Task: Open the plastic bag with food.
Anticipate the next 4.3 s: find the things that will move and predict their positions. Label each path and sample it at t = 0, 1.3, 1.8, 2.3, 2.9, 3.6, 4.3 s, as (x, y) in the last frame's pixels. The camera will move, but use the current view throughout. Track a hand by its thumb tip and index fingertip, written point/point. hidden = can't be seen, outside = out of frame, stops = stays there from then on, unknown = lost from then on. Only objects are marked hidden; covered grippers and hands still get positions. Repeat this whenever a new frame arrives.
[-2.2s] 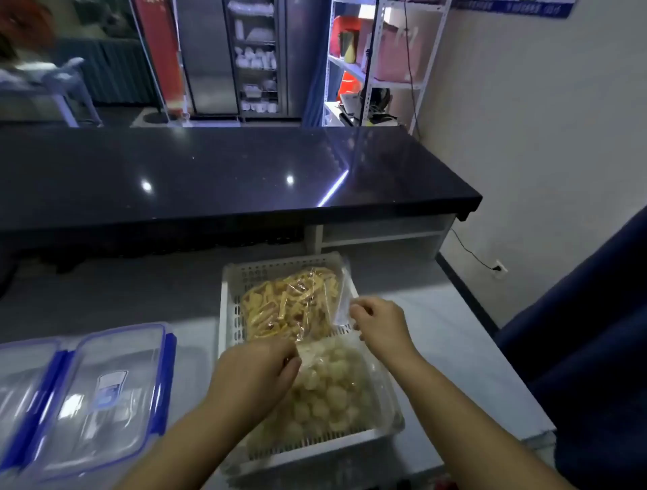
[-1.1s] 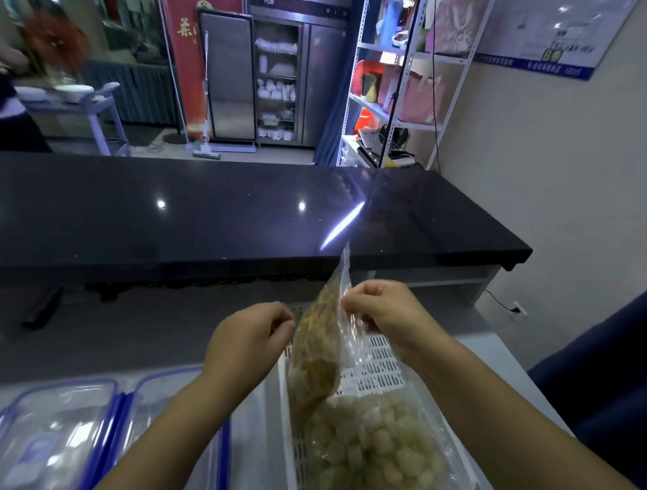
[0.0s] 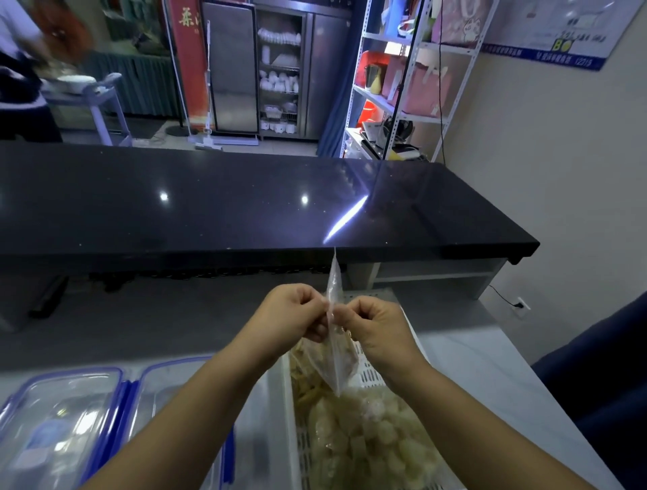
clear zip bag of yellow sticks: (326, 352) (333, 334) (337, 331) (351, 318) (357, 313) stops
clear zip bag of white food with barcode labels: (369, 441) (369, 441) (369, 441) (369, 441) (369, 441) (369, 441) (386, 437)
left hand: (326, 300)/(332, 315) (296, 283)/(301, 296) (298, 269)/(294, 286) (286, 255)/(277, 270) (355, 295)/(350, 296) (365, 409)/(360, 412) (390, 406)/(391, 372)
right hand: (330, 308)/(336, 326) (352, 296)/(361, 297) (360, 287)/(362, 285) (387, 261)/(392, 258) (393, 278)/(390, 281) (431, 384)/(420, 378) (418, 364)/(420, 353)

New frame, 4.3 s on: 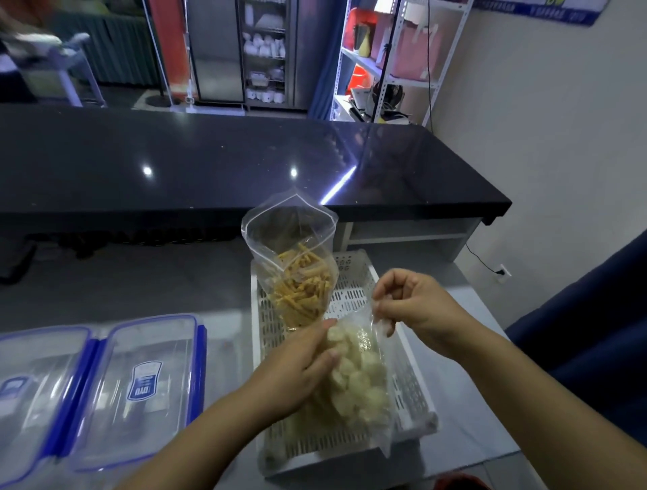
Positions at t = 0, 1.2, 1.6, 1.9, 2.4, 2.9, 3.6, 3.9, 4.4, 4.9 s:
clear zip bag of white food with barcode labels: (346, 382) (353, 363) (354, 361) (350, 360) (349, 360) (349, 352) (341, 356) (327, 339) (286, 349) (273, 351)
left hand: (344, 350)/(350, 321) (361, 328)/(356, 329) (351, 333)/(357, 335) (354, 332)/(351, 334) (361, 329)/(352, 332) (323, 310)/(319, 312) (283, 308)/(276, 306) (274, 273)/(269, 278) (248, 283)/(240, 289) (183, 313)/(181, 315)
right hand: (374, 312)/(375, 301) (368, 326)/(362, 330) (360, 326)/(358, 329) (358, 323)/(353, 319) (355, 321)/(353, 322) (389, 313)/(388, 316) (400, 308)/(396, 284) (380, 295)/(370, 279) (303, 305)/(304, 296) (279, 303)/(281, 297)

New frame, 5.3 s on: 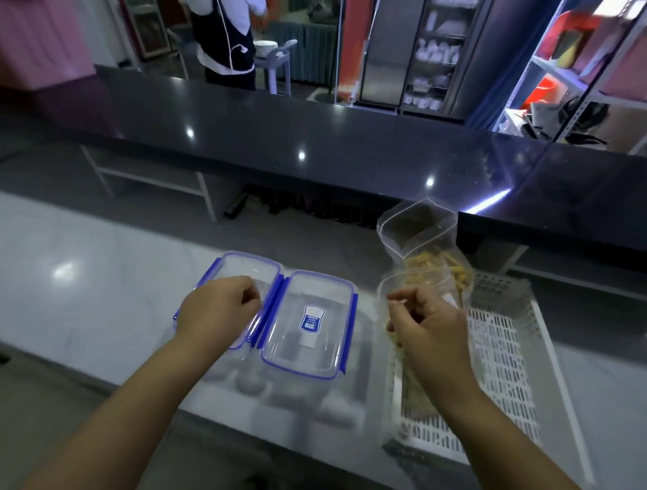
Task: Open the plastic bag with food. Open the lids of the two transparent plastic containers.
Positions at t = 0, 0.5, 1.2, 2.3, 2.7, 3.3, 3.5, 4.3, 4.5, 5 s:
clear container with blue latches: (308, 337) (299, 331) (250, 327) (270, 340) (269, 335) stops
clear container with blue latches: (231, 311) (232, 307) (171, 284) (171, 284) (171, 284) (171, 284) (171, 284) (171, 284) (171, 284) (164, 289)
clear lid with blue rim: (309, 323) (306, 321) (259, 317) (277, 331) (277, 326) (288, 228) (287, 249) (300, 262) stops
clear lid with blue rim: (231, 297) (235, 296) (172, 274) (172, 274) (172, 274) (172, 274) (172, 274) (172, 274) (172, 274) (166, 279)
left hand: (252, 294)/(253, 301) (249, 319)/(259, 285) (197, 315)/(212, 293) (225, 303)/(234, 286) (234, 303)/(232, 277) (241, 271)/(236, 239) (248, 306)/(250, 267) (221, 283)/(228, 256) (169, 251)/(164, 237) (136, 253)/(138, 264)
right hand: (393, 303)/(384, 303) (294, 320)/(303, 298) (272, 310)/(284, 294) (315, 326)/(314, 323) (298, 327)/(297, 317) (286, 224)/(276, 219) (290, 249)/(287, 248) (283, 258)/(275, 260) (234, 259)/(227, 265) (199, 262)/(201, 273)

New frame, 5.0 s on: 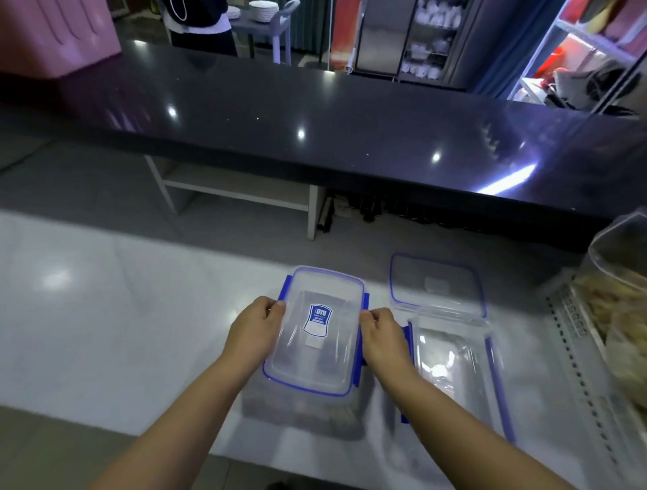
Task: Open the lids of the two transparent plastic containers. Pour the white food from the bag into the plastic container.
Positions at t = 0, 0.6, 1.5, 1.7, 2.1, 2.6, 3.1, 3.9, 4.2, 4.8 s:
clear zip bag of white food with barcode labels: (630, 343) (630, 343) (630, 343) (630, 343) (630, 343) (630, 343) (630, 343) (630, 343) outside outside
clear container with blue latches: (317, 341) (306, 363) stops
clear lid with blue rim: (317, 328) (308, 351) (310, 335) (314, 293) (313, 243) (315, 271) stops
left hand: (278, 301)/(281, 313) (251, 317)/(257, 340) (274, 326)/(259, 290) (267, 297)/(260, 258) (271, 323)/(266, 288) (267, 323)/(264, 290) (310, 292)/(309, 261) outside outside outside
right hand: (365, 308)/(362, 319) (364, 335)/(348, 350) (353, 338)/(348, 317) (362, 290)/(347, 286) (331, 261)/(327, 262) (316, 279)/(313, 282) (383, 294)/(377, 290) outside outside outside

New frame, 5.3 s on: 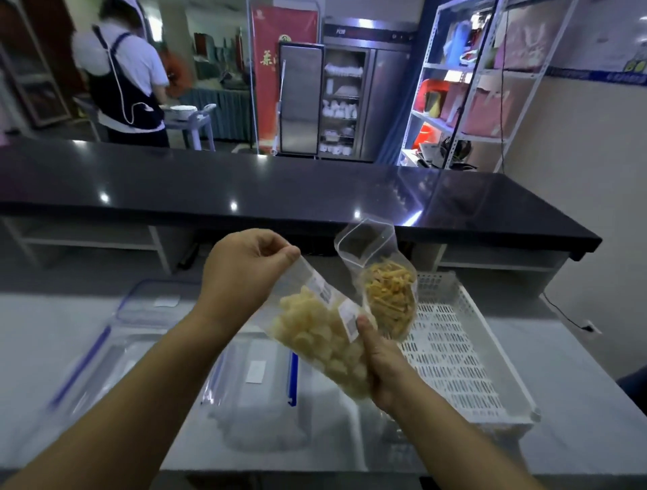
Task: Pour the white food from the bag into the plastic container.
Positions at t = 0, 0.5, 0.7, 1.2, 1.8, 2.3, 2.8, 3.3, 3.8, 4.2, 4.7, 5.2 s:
clear zip bag of white food with barcode labels: (318, 328) (301, 340) (293, 334) (273, 319) (269, 318) (260, 314) (261, 319) (260, 307) (258, 308) (259, 312) (250, 291) (254, 310)
left hand: (295, 245)/(297, 253) (250, 306)/(248, 313) (247, 310)/(241, 317) (242, 307)/(235, 315) (235, 311)/(229, 320) (230, 306)/(224, 317) (230, 316)/(223, 326) (231, 305)/(222, 315) (230, 307)/(223, 316) (229, 322)/(223, 330) (221, 291)/(214, 298) (225, 321)/(217, 330)
right hand: (355, 314)/(337, 327) (343, 324)/(360, 329) (339, 319)/(360, 321) (329, 306)/(353, 307) (329, 287)/(346, 299) (328, 281)/(345, 291) (327, 285)/(339, 301) (328, 276)/(338, 291) (326, 276)/(332, 285) (325, 275)/(332, 285) (316, 260)/(325, 271) (326, 270)/(328, 285)

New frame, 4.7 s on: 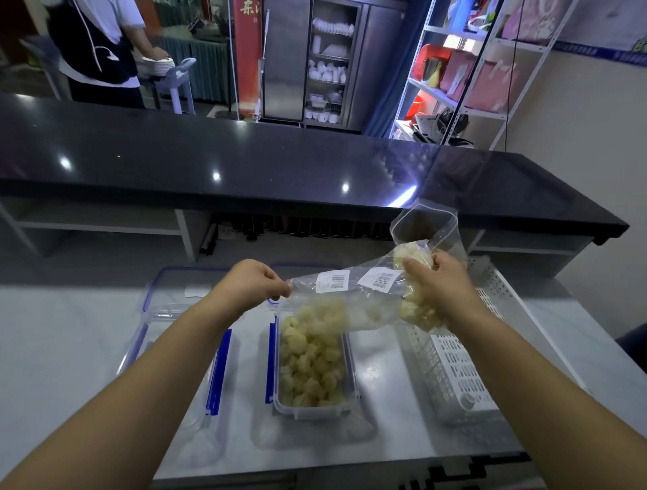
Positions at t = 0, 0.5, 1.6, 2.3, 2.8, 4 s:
clear zip bag of white food with barcode labels: (362, 297) (371, 317) (345, 314) (346, 312) (339, 309) (317, 351)
left hand: (293, 288)/(287, 296) (302, 321)/(295, 331) (278, 343)/(269, 353) (277, 343)/(270, 352) (272, 324)/(266, 334) (305, 340)/(282, 308)
right hand: (402, 256)/(410, 267) (415, 268)/(414, 282) (390, 260)/(389, 282) (387, 249)/(383, 268) (374, 297)/(375, 276) (324, 356)/(323, 320)

